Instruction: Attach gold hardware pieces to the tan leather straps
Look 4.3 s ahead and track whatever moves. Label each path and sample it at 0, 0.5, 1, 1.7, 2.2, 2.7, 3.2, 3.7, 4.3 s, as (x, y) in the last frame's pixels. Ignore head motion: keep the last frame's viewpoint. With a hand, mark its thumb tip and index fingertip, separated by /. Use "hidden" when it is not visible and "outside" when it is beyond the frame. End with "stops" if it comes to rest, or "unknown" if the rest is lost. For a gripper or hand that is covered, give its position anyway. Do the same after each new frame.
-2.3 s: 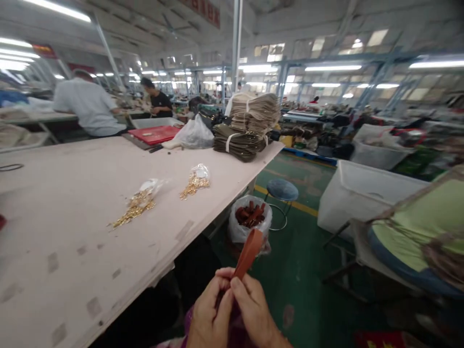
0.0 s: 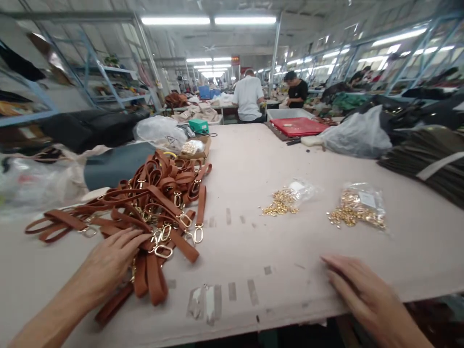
tan leather strap with gold clasp: (116, 232) (94, 251) (215, 270) (279, 323) (292, 294) (297, 299) (307, 272) (304, 274) (301, 275)
left hand: (132, 250)/(148, 239) (135, 249)/(137, 247) (222, 270)/(227, 260) (285, 300)/(290, 284) (286, 301)/(285, 285) (295, 299)/(298, 287) (301, 282)/(306, 267) unknown
right hand: (331, 278)/(324, 262) (269, 227)/(268, 215) (288, 242)/(286, 238) (293, 305)/(289, 308) (293, 305)/(292, 310) (302, 302)/(303, 307) (309, 273)/(313, 276) (340, 225)/(335, 223) (320, 282)/(323, 285)

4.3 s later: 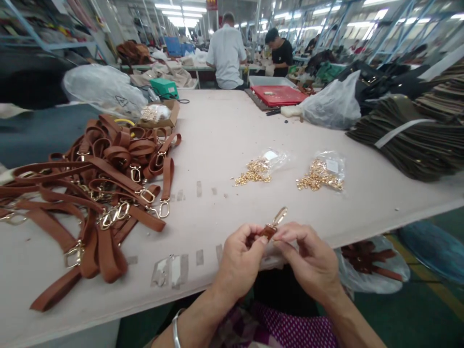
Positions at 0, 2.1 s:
left hand: (269, 237)/(272, 237) (136, 214)/(149, 210)
right hand: (282, 241)/(283, 243) (288, 226)/(282, 215)

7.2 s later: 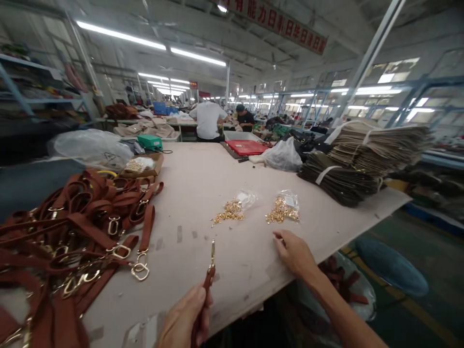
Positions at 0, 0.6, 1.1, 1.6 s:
tan leather strap with gold clasp: (206, 290) (226, 272) (225, 275) (230, 269)
left hand: (209, 285)/(218, 288) (233, 268)/(232, 266) (233, 264)/(235, 265) (232, 269)/(237, 270)
right hand: (277, 239)/(272, 236) (269, 221)/(271, 225) (273, 223)/(274, 229) (270, 227)/(271, 230)

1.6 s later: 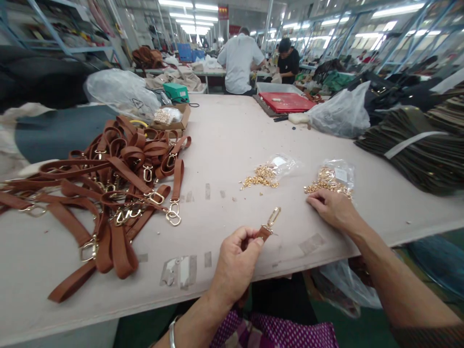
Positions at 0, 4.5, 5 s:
right hand: (309, 200)/(309, 204) (392, 320)/(372, 316) (377, 343)/(365, 345)

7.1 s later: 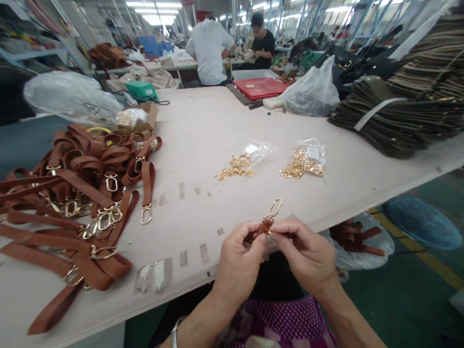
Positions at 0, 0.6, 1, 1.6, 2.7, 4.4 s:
tan leather strap with gold clasp: (263, 229) (258, 268) (256, 273) (263, 291) (263, 261) hidden
left hand: (267, 235)/(271, 230) (266, 237)/(272, 238) (243, 238)/(253, 238) (254, 248)/(264, 243) (271, 265)/(276, 262) (60, 245)/(74, 238)
right hand: (274, 235)/(272, 234) (281, 247)/(270, 241) (274, 265)/(262, 257) (270, 276)/(257, 275) (276, 266)/(272, 265) unknown

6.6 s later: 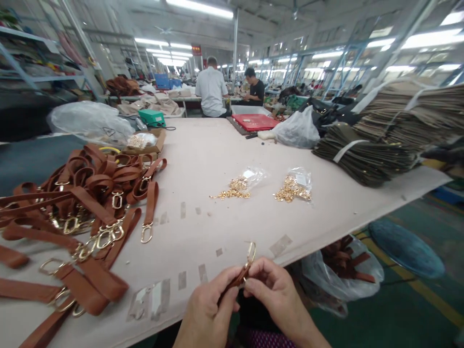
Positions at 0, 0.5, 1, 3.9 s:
right hand: (246, 279)/(249, 282) (263, 237)/(265, 237) (275, 193)/(271, 192) (228, 200)/(224, 200)

